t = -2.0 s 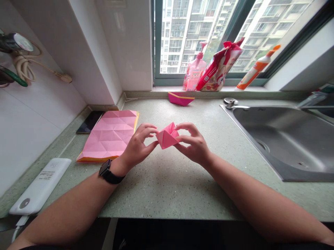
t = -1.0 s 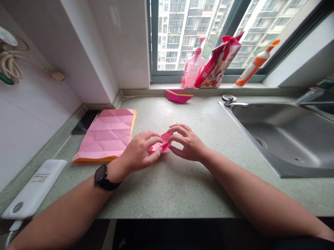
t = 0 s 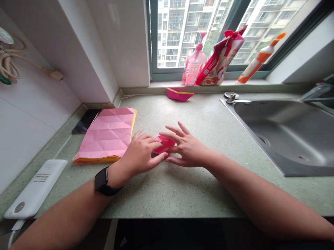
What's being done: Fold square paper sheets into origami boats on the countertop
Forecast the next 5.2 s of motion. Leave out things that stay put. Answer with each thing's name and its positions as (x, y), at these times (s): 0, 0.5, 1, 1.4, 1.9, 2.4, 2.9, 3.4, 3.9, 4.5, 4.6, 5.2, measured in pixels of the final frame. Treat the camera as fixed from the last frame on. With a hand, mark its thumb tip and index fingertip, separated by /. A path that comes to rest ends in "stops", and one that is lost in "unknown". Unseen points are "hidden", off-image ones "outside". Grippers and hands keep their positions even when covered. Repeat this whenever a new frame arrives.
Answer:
pink origami boat: (164, 144) (161, 143) (163, 143) (166, 136) (172, 134) (215, 111) (216, 118) (214, 116) (216, 112) (218, 114) stops
left hand: (166, 154)/(164, 150) (165, 151)/(161, 134) (163, 150)/(164, 136) (162, 145)/(160, 127) (162, 146)/(160, 125) (160, 146)/(162, 135) (160, 146)/(163, 136) (159, 147)/(164, 137) (159, 148)/(165, 139) (159, 147)/(165, 138) (159, 147)/(165, 139) (153, 140)/(157, 136)
right hand: (166, 159)/(164, 155) (170, 144)/(164, 139) (166, 143)/(166, 145) (170, 137)/(169, 139) (178, 129)/(175, 132) (221, 114)/(219, 113) (225, 107)/(224, 110) (215, 125)/(218, 125) (216, 120)/(216, 118) (216, 105)/(212, 100) (203, 113)/(197, 109) (175, 141)/(169, 140)

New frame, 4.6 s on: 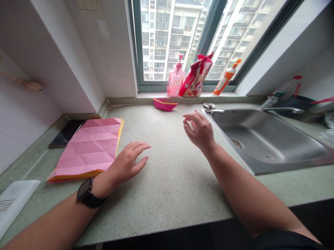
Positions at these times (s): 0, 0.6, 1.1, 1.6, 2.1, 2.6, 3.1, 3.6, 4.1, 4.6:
pink creased paper sheet: (91, 145) (91, 145) (83, 144) (85, 144) (104, 134) (136, 143) (159, 145) (158, 146) (158, 146) (156, 159)
yellow creased paper sheet: hidden hidden hidden hidden (118, 134) (98, 142) (108, 146) (96, 145) (88, 146) (88, 149)
left hand: (145, 157)/(151, 148) (139, 150)/(143, 146) (120, 141)/(114, 139) (111, 140)/(112, 139) (113, 135)/(114, 137) (148, 159)/(149, 157) (127, 141)/(122, 132) (120, 141)/(110, 139) (125, 141)/(122, 133) (144, 182)/(146, 152)
right hand: (184, 122)/(180, 119) (161, 149)/(156, 149) (162, 149)/(157, 149) (162, 149)/(157, 149) (162, 149)/(157, 149) (159, 148)/(153, 144) (178, 133)/(170, 134) (168, 143)/(165, 143) (167, 145)/(164, 146) (165, 154)/(159, 142)

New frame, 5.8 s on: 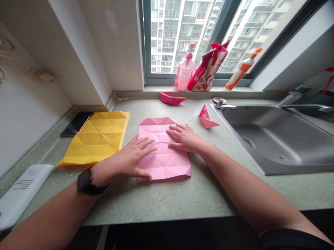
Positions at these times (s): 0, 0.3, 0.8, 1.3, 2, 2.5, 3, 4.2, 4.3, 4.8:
pink creased paper sheet: (163, 149) (163, 143) (150, 106) (153, 127) (161, 146) (160, 136) (158, 135) (153, 137) stops
left hand: (150, 179)/(158, 151) (147, 164)/(153, 161) (127, 119)/(125, 121) (146, 136)/(148, 132) (136, 146)/(146, 145) (147, 145)/(145, 148) (142, 144)/(138, 125) (160, 167)/(165, 152) stops
right hand: (168, 145)/(165, 132) (170, 138)/(167, 128) (201, 111)/(201, 101) (164, 144)/(157, 128) (180, 146)/(173, 146) (178, 136)/(173, 131) (176, 138)/(177, 117) (164, 148)/(160, 136) (164, 149)/(160, 137) (167, 150)/(162, 137)

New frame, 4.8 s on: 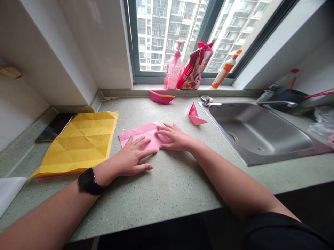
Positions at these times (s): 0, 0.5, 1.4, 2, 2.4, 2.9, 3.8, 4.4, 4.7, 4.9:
left hand: (152, 168)/(157, 152) (152, 169)/(156, 153) (151, 164)/(156, 151) (144, 159)/(147, 154) (136, 162)/(136, 160) (136, 154)/(131, 157) (144, 160)/(148, 155) (141, 152)/(146, 145) (140, 148)/(142, 147) (141, 150)/(141, 139)
right hand: (159, 149)/(154, 136) (170, 145)/(162, 131) (158, 144)/(154, 140) (158, 144)/(155, 139) (158, 145)/(155, 139) (158, 144)/(155, 138) (167, 143)/(160, 131) (165, 145)/(161, 136) (166, 142)/(159, 140) (168, 135)/(162, 137)

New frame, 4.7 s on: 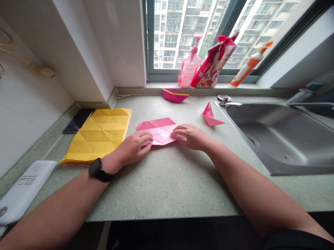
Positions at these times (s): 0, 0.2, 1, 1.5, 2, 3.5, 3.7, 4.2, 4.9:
pink creased paper sheet: (159, 132) (159, 132) (162, 144) (162, 146) (161, 136) (160, 135) (159, 136) (161, 137) (161, 139)
left hand: (152, 145)/(153, 144) (152, 147)/(153, 137) (145, 133)/(146, 130) (147, 133)/(140, 118) (152, 137)/(150, 134) (150, 143)/(145, 148) (150, 144)/(144, 149) (150, 144)/(156, 139) (156, 150)/(165, 148)
right hand: (177, 141)/(170, 139) (179, 135)/(173, 136) (177, 132)/(175, 127) (173, 136)/(169, 128) (175, 130)/(172, 124) (174, 138)/(172, 133) (174, 138)/(171, 124) (171, 137)/(170, 135) (170, 143)/(165, 137)

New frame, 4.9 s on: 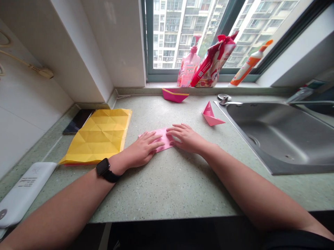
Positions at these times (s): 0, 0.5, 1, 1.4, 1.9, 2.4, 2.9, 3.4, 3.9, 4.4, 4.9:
left hand: (156, 150)/(165, 148) (165, 159)/(168, 150) (169, 161)/(170, 149) (166, 161)/(167, 151) (155, 160)/(154, 159) (152, 153)/(149, 153) (153, 146)/(151, 145) (158, 154)/(162, 149) stops
right hand: (170, 143)/(165, 137) (171, 145)/(165, 137) (171, 144)/(165, 137) (171, 144)/(165, 137) (172, 144)/(165, 136) (174, 140)/(168, 133) (173, 141)/(168, 133) (169, 141)/(165, 133) (169, 143)/(165, 132) (178, 141)/(173, 125) (175, 134)/(174, 132)

